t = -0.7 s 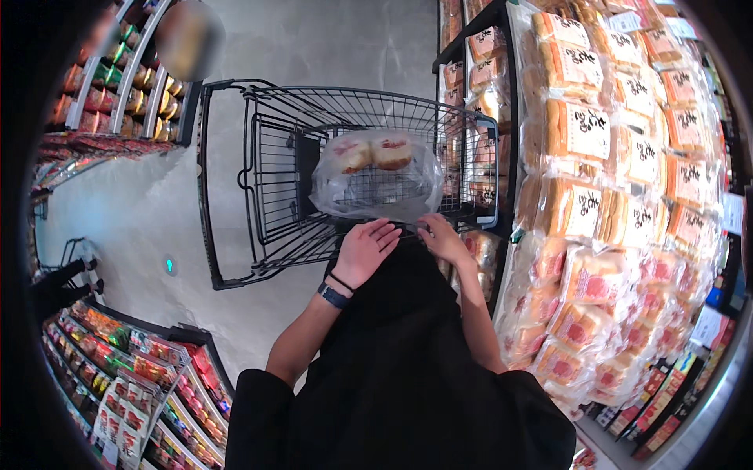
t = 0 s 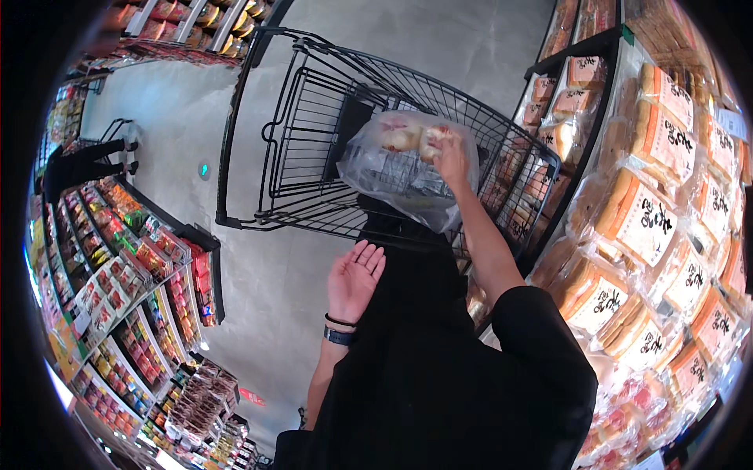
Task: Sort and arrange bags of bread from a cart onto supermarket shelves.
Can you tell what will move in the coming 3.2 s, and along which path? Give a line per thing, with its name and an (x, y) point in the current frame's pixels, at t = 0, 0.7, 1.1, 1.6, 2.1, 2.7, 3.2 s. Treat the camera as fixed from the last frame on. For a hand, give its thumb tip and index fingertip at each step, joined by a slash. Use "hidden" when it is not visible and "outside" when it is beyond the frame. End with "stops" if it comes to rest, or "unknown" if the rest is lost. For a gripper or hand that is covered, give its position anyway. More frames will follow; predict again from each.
clear bag of bread with red label: (437, 143) (427, 208) (396, 321) (386, 409) outside (470, 465) (468, 466)
left hand: (348, 252)/(362, 242) (344, 218)/(362, 210) (365, 248)/(382, 253) (378, 323)/(400, 333) (441, 423)/(442, 423) (478, 420)/(479, 420) (467, 420)/(469, 415)
right hand: (437, 155)/(443, 141) (438, 197)/(436, 180) (438, 316)/(442, 306) (410, 403)/(413, 402) (449, 469)/(460, 465) (494, 456)/(502, 463) (454, 439)/(466, 454)

